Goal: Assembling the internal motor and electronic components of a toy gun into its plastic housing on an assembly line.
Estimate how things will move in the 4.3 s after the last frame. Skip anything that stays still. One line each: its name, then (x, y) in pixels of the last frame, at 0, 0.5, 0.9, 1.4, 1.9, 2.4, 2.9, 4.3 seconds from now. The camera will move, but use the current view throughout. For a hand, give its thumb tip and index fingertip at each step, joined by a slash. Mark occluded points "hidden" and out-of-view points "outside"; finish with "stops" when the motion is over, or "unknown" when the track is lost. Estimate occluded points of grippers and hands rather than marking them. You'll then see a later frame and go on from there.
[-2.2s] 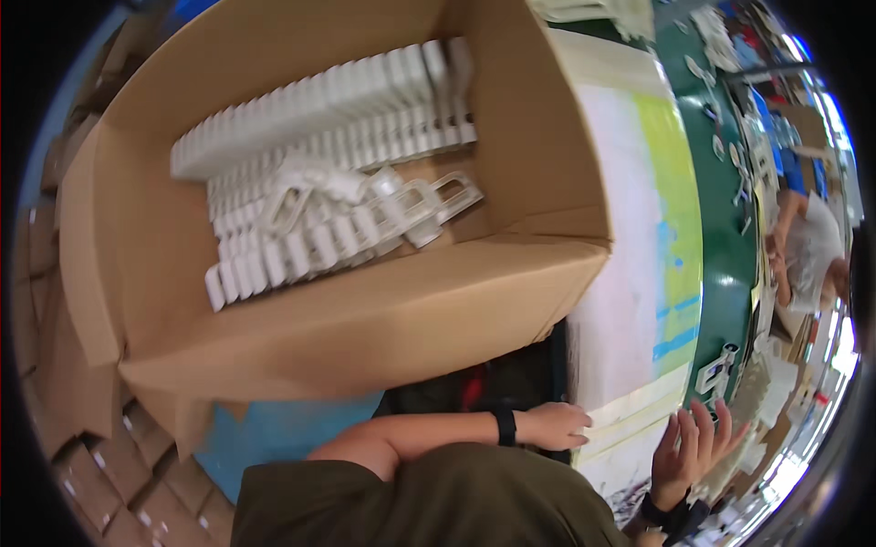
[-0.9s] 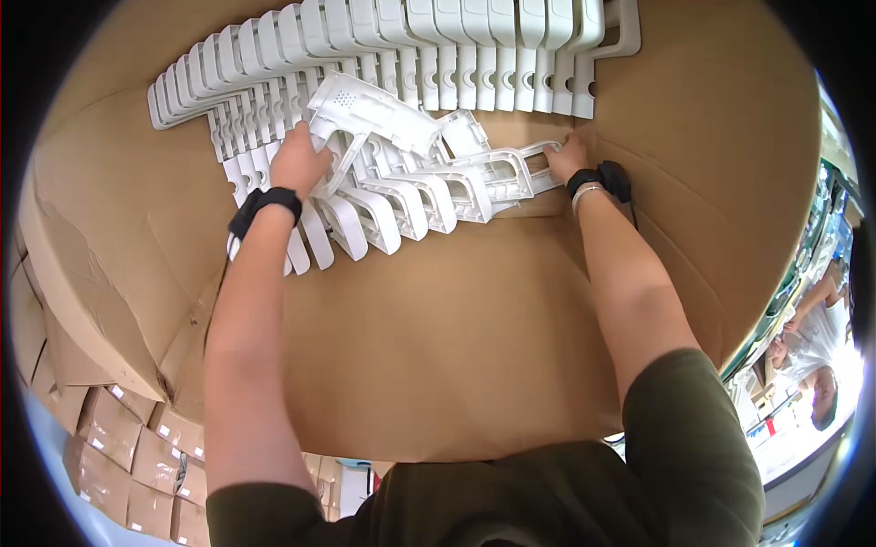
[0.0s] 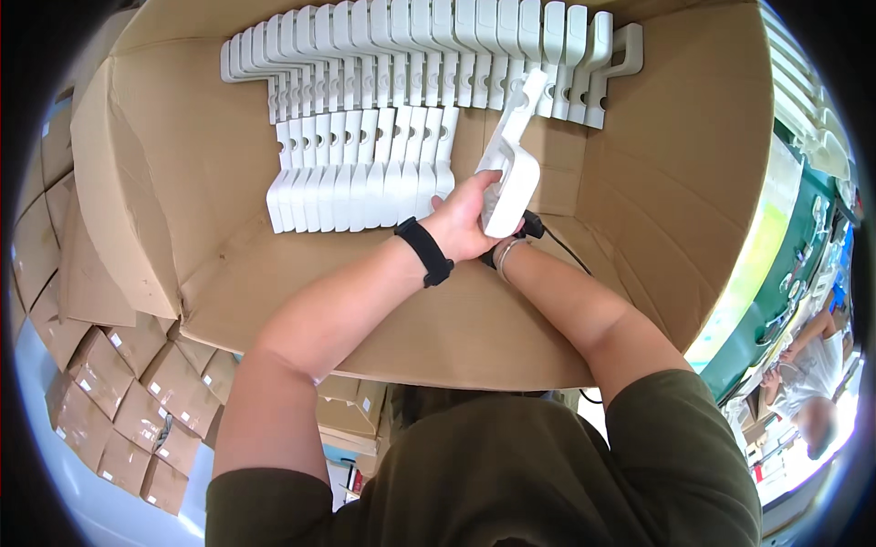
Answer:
white plastic toy gun housing half: (512, 153) (477, 169) (470, 171) (453, 173) (446, 167) hidden hidden hidden
small bunch of white plastic housings: (418, 170) (418, 170) (434, 171) (418, 175) (417, 168) (394, 184) (534, 198) (714, 265)
stack of six white plastic housings: (350, 171) (350, 171) (350, 171) (352, 175) (351, 176) (375, 148) stops
left hand: (496, 175)/(512, 185) (470, 188)/(482, 200) (427, 187)/(419, 193) (296, 186)/(290, 196) (299, 181)/(307, 184) (342, 175)/(356, 177) (530, 279)/(535, 211) (743, 220)/(709, 225)
right hand: (430, 214)/(427, 216) (490, 210)/(491, 214) (486, 208)/(487, 193) (454, 191)/(469, 180) (447, 179)/(453, 174) (447, 172)/(452, 166) (552, 261)/(597, 191) (702, 298)/(718, 281)

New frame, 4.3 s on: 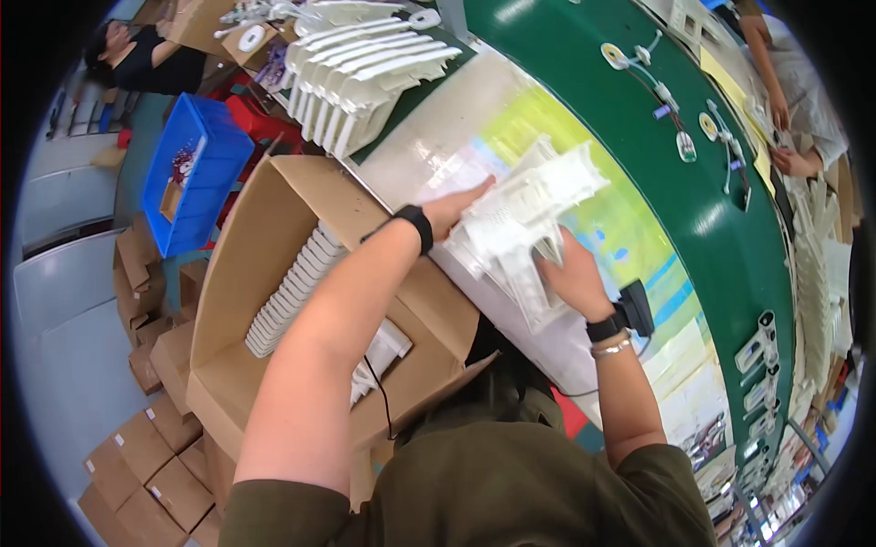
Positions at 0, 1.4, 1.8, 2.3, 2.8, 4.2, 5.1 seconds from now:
stack of six white plastic housings: (379, 353) (379, 353) (375, 356) (379, 352) (372, 357) (366, 359) (275, 422)
bunch of three white plastic housings: (304, 399) (304, 399) (313, 398) (301, 397) (285, 401) stops
left hand: (490, 176)/(504, 204) (316, 397)/(317, 404) (335, 380)/(332, 391) (344, 387)/(343, 384) (368, 405)/(348, 379) (356, 392)/(354, 398) (296, 489)/(272, 445)
right hand: (541, 261)/(548, 227) (309, 337)/(312, 322) (381, 374)/(398, 352) (380, 364)/(387, 352) (376, 367)/(381, 357) (377, 366)/(385, 356) (325, 498)/(323, 465)

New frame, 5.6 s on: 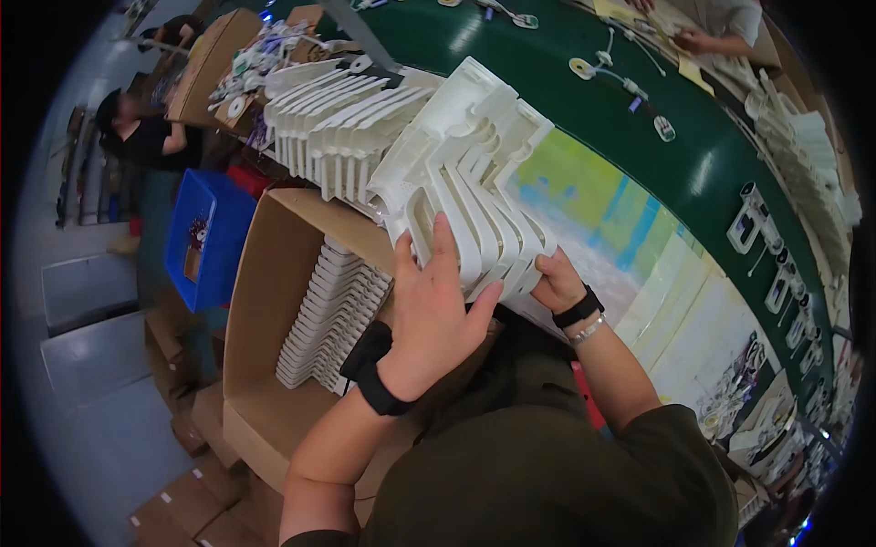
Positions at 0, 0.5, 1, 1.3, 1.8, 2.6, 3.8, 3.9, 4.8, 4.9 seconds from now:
small bunch of white plastic housings: hidden (553, 238) (554, 208) (512, 202) (494, 182) (463, 171) (456, 177) (451, 173) (481, 180) (478, 183)
stack of six white plastic housings: (463, 185) (512, 185) (485, 188) (477, 190) (466, 158) (425, 136) (321, 247) stops
left hand: (491, 289)/(439, 216) (566, 304)/(548, 252) (449, 198)/(454, 210) (463, 192)/(473, 200) (416, 163)/(423, 179) (423, 97)/(403, 92) outside outside (408, 485)/(403, 463) (391, 413)/(392, 379)
right hand: (537, 259)/(513, 220) (573, 224)/(581, 202) (564, 217)/(561, 180) (521, 209)/(524, 157) (504, 197)/(519, 153) (469, 195)/(478, 158) (473, 174)/(478, 144) (475, 172)/(481, 142) (501, 174)/(516, 144) (498, 183)/(512, 152)

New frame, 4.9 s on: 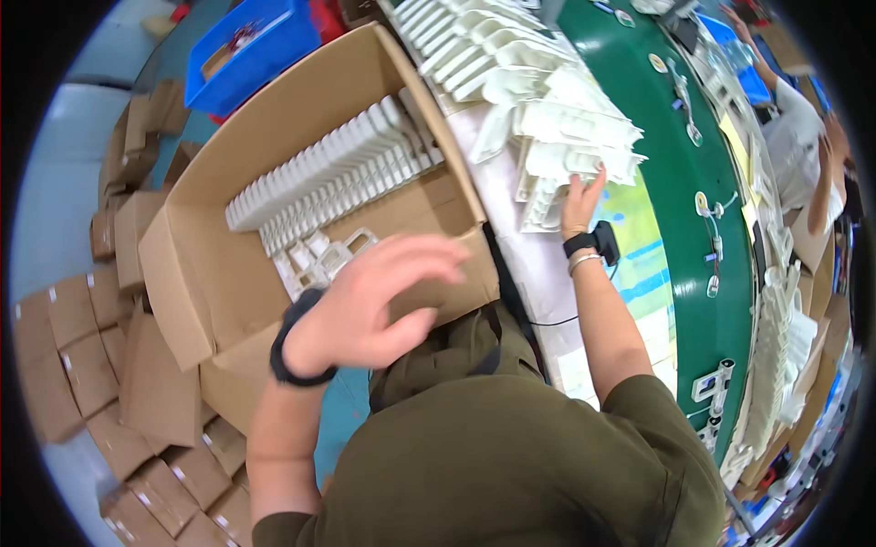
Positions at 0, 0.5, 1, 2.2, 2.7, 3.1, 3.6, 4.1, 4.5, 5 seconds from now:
small bunch of white plastic housings: (575, 164) (578, 172) (576, 179) (547, 131) (545, 145) stops
stack of six white plastic housings: (552, 109) (556, 116) (549, 129) (510, 93) stops
left hand: (415, 319)/(444, 282) (592, 64)/(572, 48) (607, 115)/(569, 94) (404, 168)/(396, 114) (337, 432)/(323, 419) (348, 343)/(350, 325) (301, 350)/(308, 335) (258, 356)/(267, 347) (236, 212)/(253, 218) (273, 253)/(275, 260)
right hand: (576, 175)/(601, 162) (563, 187)/(583, 178) (557, 192)/(578, 189) (558, 166)/(571, 163) (575, 215)/(575, 210) (587, 427)/(602, 432) (517, 387)/(528, 391) (316, 367)/(330, 359) (260, 203)/(268, 196) (352, 221)/(357, 216)

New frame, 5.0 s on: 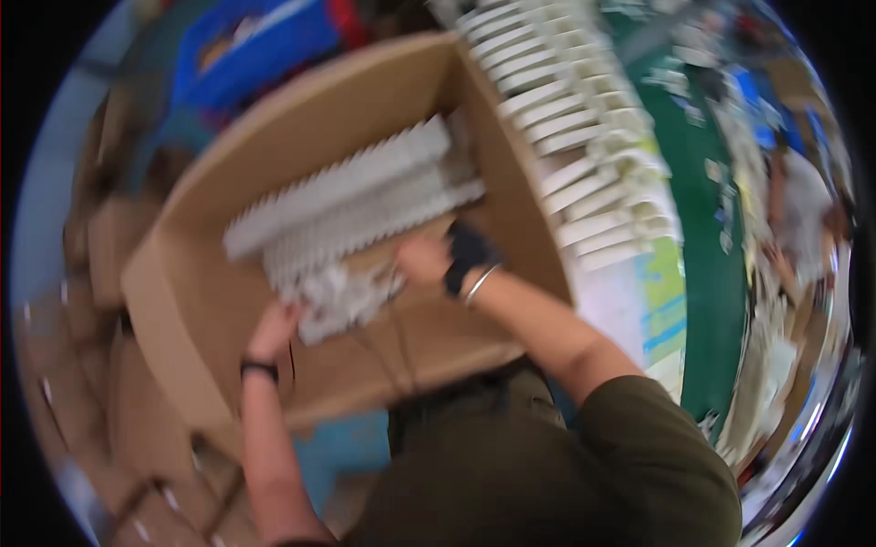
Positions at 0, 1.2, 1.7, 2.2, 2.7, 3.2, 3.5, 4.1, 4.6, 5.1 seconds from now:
bunch of three white plastic housings: (342, 298) (324, 309) (319, 312) (343, 275) (714, 361) (642, 324) (649, 321) (643, 302) (641, 337) (644, 342)
left hand: (303, 300)/(302, 306) (338, 315)/(322, 311) (312, 311)/(327, 309) (358, 353)/(323, 301) (640, 455)/(687, 426) (632, 398)/(653, 376) (641, 279)/(630, 252) (638, 275)/(625, 247) (624, 300)/(611, 305) (654, 321)/(640, 328)
right hand: (405, 271)/(409, 264) (351, 310)/(353, 311) (319, 333)/(324, 328) (361, 369)/(366, 339) (640, 450)/(659, 406) (627, 379)/(624, 368) (649, 367)/(662, 358) (630, 328)/(633, 318) (645, 369)/(655, 359) (625, 362)/(630, 348)

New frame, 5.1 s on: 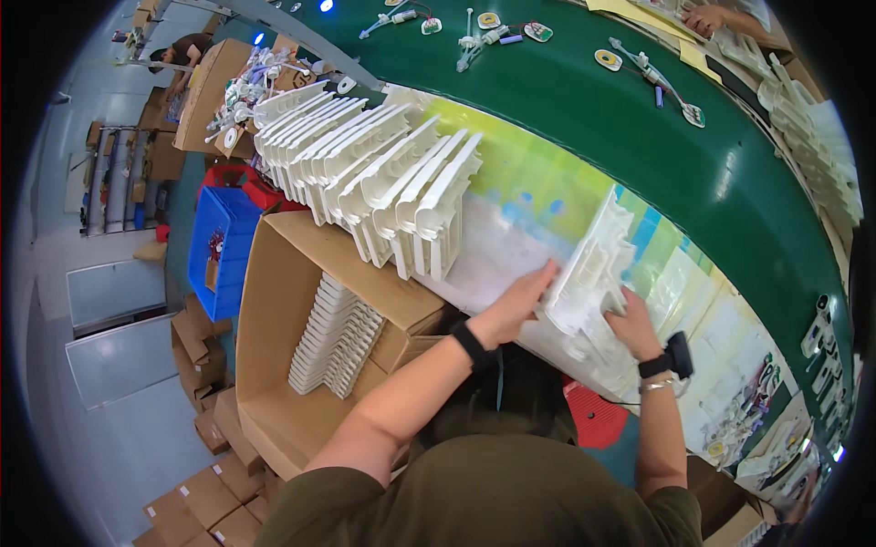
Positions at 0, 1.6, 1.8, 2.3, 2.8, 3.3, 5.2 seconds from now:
long stack of white plastic housings: (346, 308) (346, 308) (346, 308) (346, 308) (355, 285) (348, 292) (250, 430)
left hand: (550, 262)/(566, 273) (239, 497)/(240, 486) (245, 486)/(246, 479) (296, 340)/(308, 337) (343, 303)/(326, 311) (338, 310)/(318, 319) (262, 478)/(226, 428)
right hand: (600, 312)/(605, 290) (424, 427)/(420, 414) (359, 431)/(347, 421) (328, 236)/(338, 225) (356, 239)/(372, 216) (349, 251)/(357, 223) (271, 449)/(271, 386)

